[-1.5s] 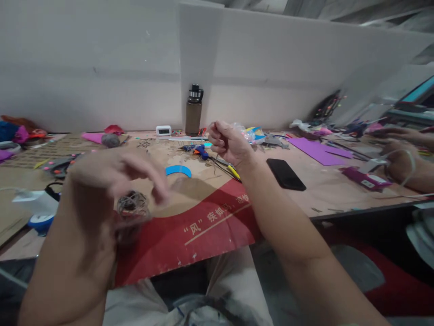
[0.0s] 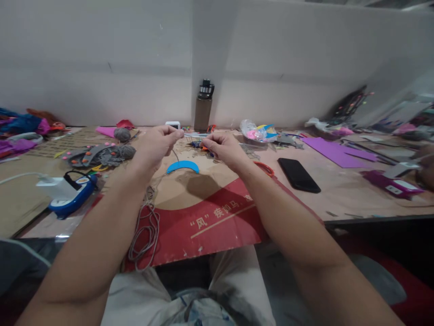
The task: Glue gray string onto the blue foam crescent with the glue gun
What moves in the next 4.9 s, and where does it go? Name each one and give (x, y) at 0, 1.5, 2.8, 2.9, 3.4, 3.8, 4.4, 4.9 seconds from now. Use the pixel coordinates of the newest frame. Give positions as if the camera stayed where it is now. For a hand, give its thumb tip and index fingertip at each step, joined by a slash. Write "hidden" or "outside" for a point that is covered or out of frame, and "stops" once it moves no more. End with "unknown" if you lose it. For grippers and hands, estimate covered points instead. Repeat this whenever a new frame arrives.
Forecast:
blue foam crescent: (183, 165) hidden hidden (179, 157) (186, 164) (188, 166) (182, 162) (153, 147)
gray string: (146, 213) (151, 226) (148, 223) (148, 223) (150, 225) (151, 229) (150, 227) (146, 215)
left hand: (184, 132)/(181, 139) (210, 158)/(205, 166) unknown
right hand: (201, 140)/(202, 147) (197, 142)/(194, 152) (202, 150)/(201, 151) (202, 148)/(203, 150) (208, 138)/(207, 143) (209, 138)/(208, 142) (206, 140)/(205, 142) (193, 152)/(193, 157)

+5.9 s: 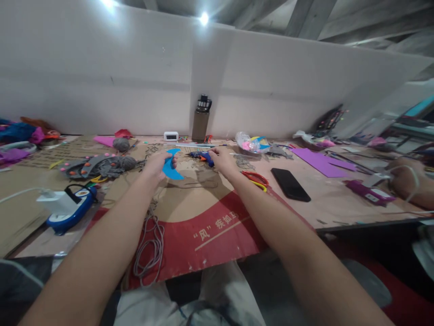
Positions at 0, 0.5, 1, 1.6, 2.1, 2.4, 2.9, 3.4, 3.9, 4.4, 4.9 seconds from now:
dark blue glue gun: (204, 157) (199, 157) (201, 140) (207, 144) (202, 148) (200, 148) (200, 149) (199, 149) (200, 148) (201, 149) hidden
right hand: (210, 152)/(207, 153) (203, 163)/(206, 164) (206, 157)/(206, 155) (203, 154)/(205, 150) (199, 159)/(201, 151) stops

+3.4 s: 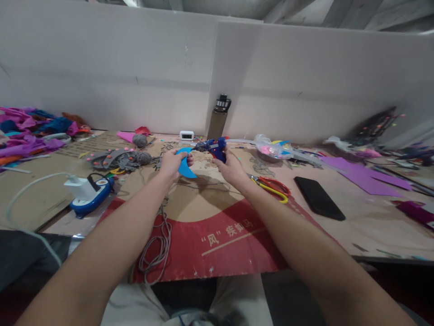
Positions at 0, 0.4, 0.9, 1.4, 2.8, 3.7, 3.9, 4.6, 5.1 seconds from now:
blue foam crescent: (183, 166) (183, 165) (183, 165) (183, 165) (183, 164) (187, 166) (189, 167) (192, 172) (195, 172)
dark blue glue gun: (215, 146) (216, 145) (217, 146) hidden (220, 146) (216, 163) stops
left hand: (188, 153)/(187, 152) (188, 153)/(187, 151) (188, 153)/(187, 151) (188, 153)/(187, 151) (189, 152)/(188, 150) (194, 152)/(193, 150) (196, 153)/(195, 150) (203, 157)/(200, 154) (207, 158)/(204, 156)

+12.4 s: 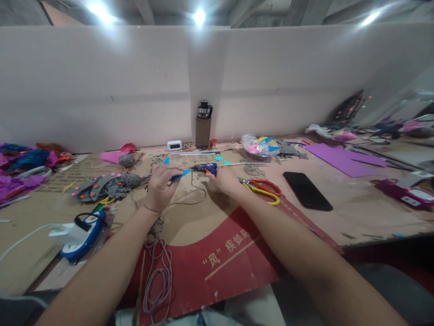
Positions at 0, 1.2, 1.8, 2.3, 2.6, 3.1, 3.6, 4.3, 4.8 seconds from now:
blue foam crescent: (174, 176) (167, 174) (166, 174) stops
dark blue glue gun: (207, 168) (209, 150) (210, 151) (205, 157) stops
left hand: (180, 177)/(183, 175) (174, 176)/(177, 176) (172, 174)/(174, 174) stops
right hand: (209, 173)/(215, 174) (211, 166)/(211, 152) (211, 167)/(211, 148) (209, 171)/(209, 158) stops

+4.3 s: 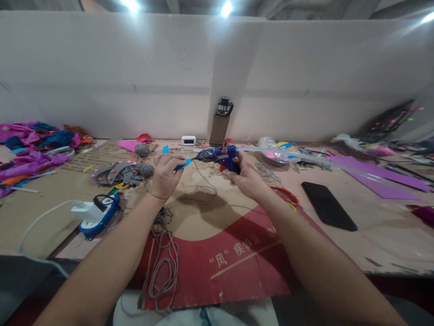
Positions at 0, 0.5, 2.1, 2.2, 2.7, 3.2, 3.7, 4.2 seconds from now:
blue foam crescent: (178, 166) (178, 166) (175, 166) (175, 166) (173, 165) (173, 166) (170, 163) (180, 177)
dark blue glue gun: (222, 156) (222, 155) (217, 159) (217, 160) (214, 162) (214, 163) (220, 157) (211, 166)
left hand: (184, 165)/(186, 165) (185, 166)/(187, 165) (182, 163)/(184, 163) (182, 163)/(184, 162) (180, 161)/(181, 161) (181, 161)/(182, 161) (180, 158)/(179, 157) (184, 159)/(180, 161)
right hand: (223, 171)/(225, 155) (223, 172)/(224, 156) (218, 172)/(218, 164) (217, 174)/(216, 165) (216, 175)/(215, 164) (215, 176)/(214, 164) (218, 171)/(221, 159) (212, 177)/(210, 166)

